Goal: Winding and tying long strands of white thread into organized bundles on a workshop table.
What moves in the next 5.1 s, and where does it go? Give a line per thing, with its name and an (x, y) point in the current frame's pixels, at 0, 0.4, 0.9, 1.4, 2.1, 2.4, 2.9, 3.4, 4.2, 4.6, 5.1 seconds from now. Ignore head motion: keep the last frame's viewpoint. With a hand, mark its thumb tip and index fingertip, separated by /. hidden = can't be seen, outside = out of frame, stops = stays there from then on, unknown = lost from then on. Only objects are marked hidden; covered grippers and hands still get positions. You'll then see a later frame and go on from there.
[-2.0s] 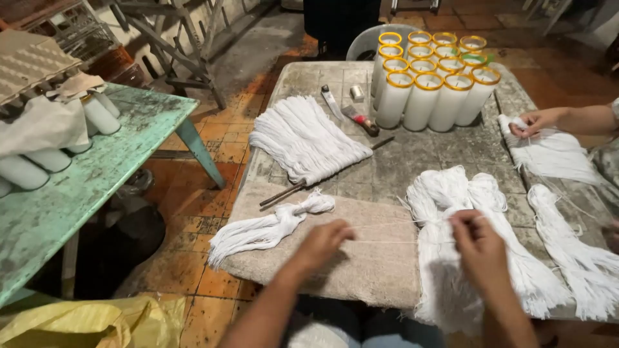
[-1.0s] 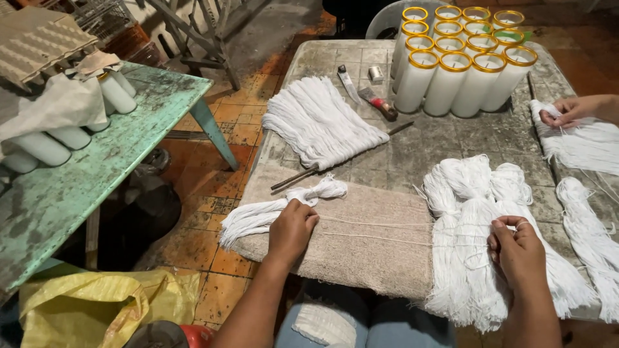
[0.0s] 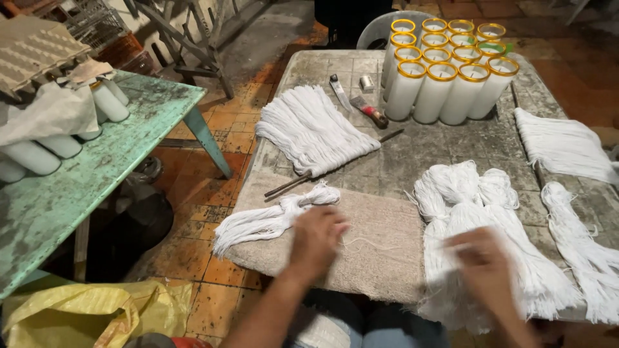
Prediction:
loose white thread strands: (397, 247) (391, 248) (379, 252) (389, 245) (377, 241) (396, 251) (459, 206) (353, 200) (555, 190) (402, 226) (402, 224)
left hand: (344, 223)/(346, 223) (382, 250)/(386, 245) (387, 256)/(384, 255) (381, 247)/(374, 250) (375, 239)/(374, 238) (382, 252)/(384, 260) (328, 203)/(322, 184) (323, 198)/(323, 188) (320, 203)/(325, 189) (395, 236)/(410, 213) (322, 232)/(319, 245)
right hand: (450, 258)/(451, 249) (387, 249)/(388, 244) (376, 251)/(374, 253) (386, 243)/(382, 245) (380, 268)/(372, 274) (369, 248)/(389, 195) (477, 217)/(477, 197) (329, 207)/(337, 198) (534, 187)/(542, 182) (393, 227)/(396, 229) (492, 212)/(492, 214)

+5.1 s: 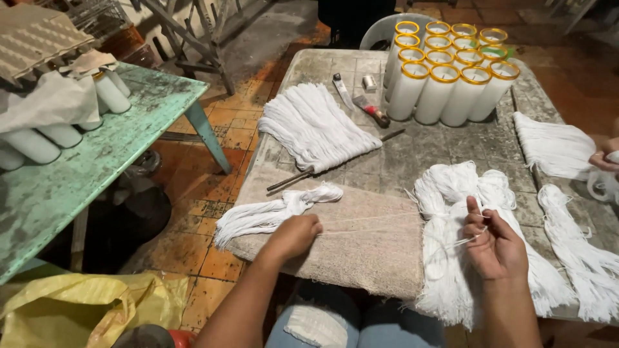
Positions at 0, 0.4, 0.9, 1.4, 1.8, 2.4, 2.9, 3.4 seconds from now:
loose white thread strands: (401, 222) (395, 229) (395, 228) (398, 229) (404, 228) (440, 243) (393, 247) (385, 268)
left hand: (322, 228)/(319, 240) (311, 223)/(310, 225) (320, 228)/(318, 231) (321, 226)/(319, 230) (331, 236)/(329, 234) (332, 236)/(327, 235) (383, 245)/(385, 238) (385, 265)/(387, 262)
right hand: (490, 212)/(489, 214) (499, 218)/(497, 222) (492, 218)/(490, 221) (490, 218)/(489, 221) (489, 220)/(488, 220) (529, 222)/(536, 222) (386, 242)/(384, 238) (370, 250)/(363, 249)

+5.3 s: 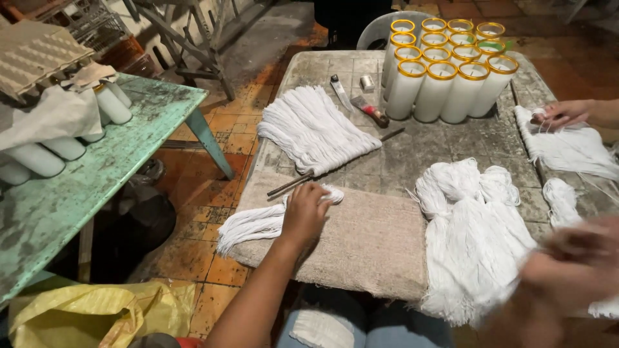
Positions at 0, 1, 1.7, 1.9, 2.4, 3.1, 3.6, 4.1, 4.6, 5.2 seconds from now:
loose white thread strands: hidden (360, 201) (549, 220) (415, 233) (410, 222) (404, 236) (406, 237) (465, 258) (401, 246) (394, 244)
left hand: (330, 205)/(329, 197) (331, 206)/(330, 197) (328, 204)/(330, 191) (354, 208)/(358, 195) (330, 223)/(335, 228) (326, 231)/(322, 232) (336, 241)/(332, 241) (329, 240)/(328, 238) (368, 229)/(378, 218) (380, 242)/(376, 242)
right hand: (558, 243)/(568, 234) (342, 202)/(342, 202) (528, 187)/(536, 193) (421, 239)/(418, 239) (492, 204)/(489, 209) (493, 208)/(496, 214) (490, 211)/(494, 215) (531, 221)/(544, 210) (407, 245)/(406, 235) (390, 243)/(399, 223)

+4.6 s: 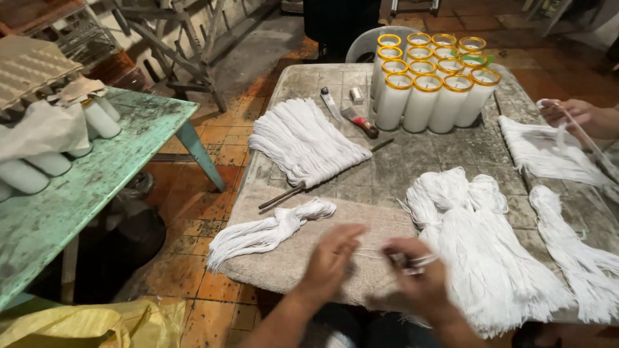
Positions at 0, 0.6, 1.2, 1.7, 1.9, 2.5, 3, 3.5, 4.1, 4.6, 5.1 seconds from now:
loose white thread strands: (387, 256) (379, 254) (379, 240) (389, 241) (383, 241) (371, 265) (362, 231) (356, 209) (342, 214) (357, 232) (508, 218)
left hand: (353, 240)/(363, 228) (366, 253)/(362, 252) (362, 235)/(361, 230) (365, 237)/(364, 237) (368, 240)/(367, 240) (373, 243)/(371, 245) (315, 217)/(313, 215) (311, 219)/(311, 211) (309, 216)/(306, 211) (307, 220)/(310, 212) (310, 222)/(317, 198)
right hand: (392, 254)/(391, 244) (376, 253)/(384, 233) (374, 242)/(373, 243) (378, 240)/(380, 237) (375, 242)/(377, 241) (349, 294)/(353, 291) (526, 247)/(541, 234) (338, 209)/(340, 205) (319, 219)/(323, 215) (353, 200)/(349, 201) (500, 204)/(493, 206)

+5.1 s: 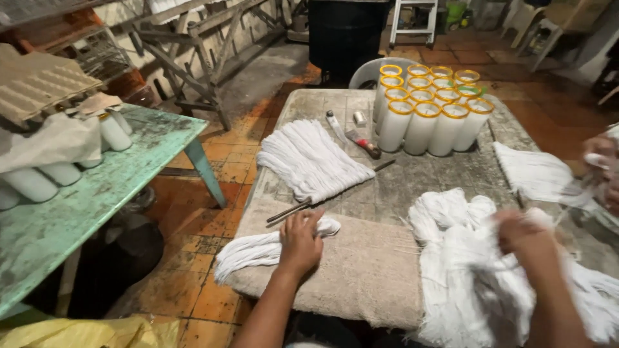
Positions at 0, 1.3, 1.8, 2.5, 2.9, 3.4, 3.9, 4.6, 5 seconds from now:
loose white thread strands: (508, 237) (399, 268) (405, 266) (468, 280) (388, 286) (384, 281) (389, 280) (397, 266) (398, 272)
left hand: (318, 238)/(324, 215) (312, 254)/(311, 253) (328, 254)/(326, 255) (327, 257)/(322, 255) (375, 275)/(384, 264) (372, 284)/(371, 283) (367, 272)/(367, 271) (377, 263)/(374, 265) (378, 262)/(377, 260)
right hand: (500, 224)/(493, 225) (476, 255)/(477, 256) (475, 252)/(476, 254) (516, 254)/(520, 256) (369, 279)/(370, 279) (373, 282)/(370, 278) (369, 282)/(373, 283) (383, 265)/(384, 264) (397, 278)/(395, 286)

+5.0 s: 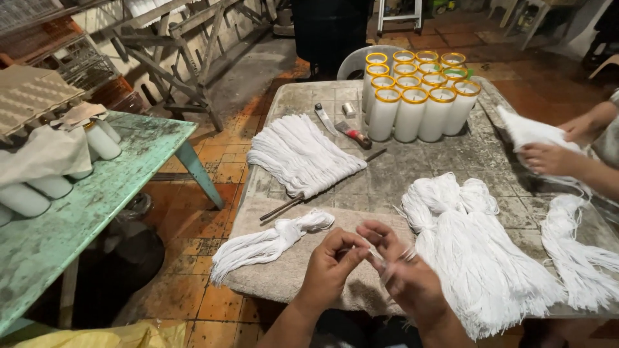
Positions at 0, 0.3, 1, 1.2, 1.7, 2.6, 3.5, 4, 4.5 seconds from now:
loose white thread strands: (387, 258) (375, 268) (409, 210) (356, 219) (375, 241) (405, 228) (403, 256) (402, 255) (464, 266)
left hand: (367, 250)/(366, 248) (384, 298)/(383, 272) (316, 229)/(311, 218) (310, 231)/(312, 222) (306, 234)/(310, 222) (343, 243)/(350, 252) (315, 258)/(314, 258) (322, 268)/(320, 269) (318, 267)/(316, 269)
right hand: (386, 264)/(385, 272) (346, 293)/(341, 261) (382, 215)/(381, 206) (330, 224)/(333, 219) (373, 210)/(362, 212) (429, 215)/(422, 219) (476, 221)/(478, 226) (470, 224)/(475, 223) (505, 224)/(521, 216)

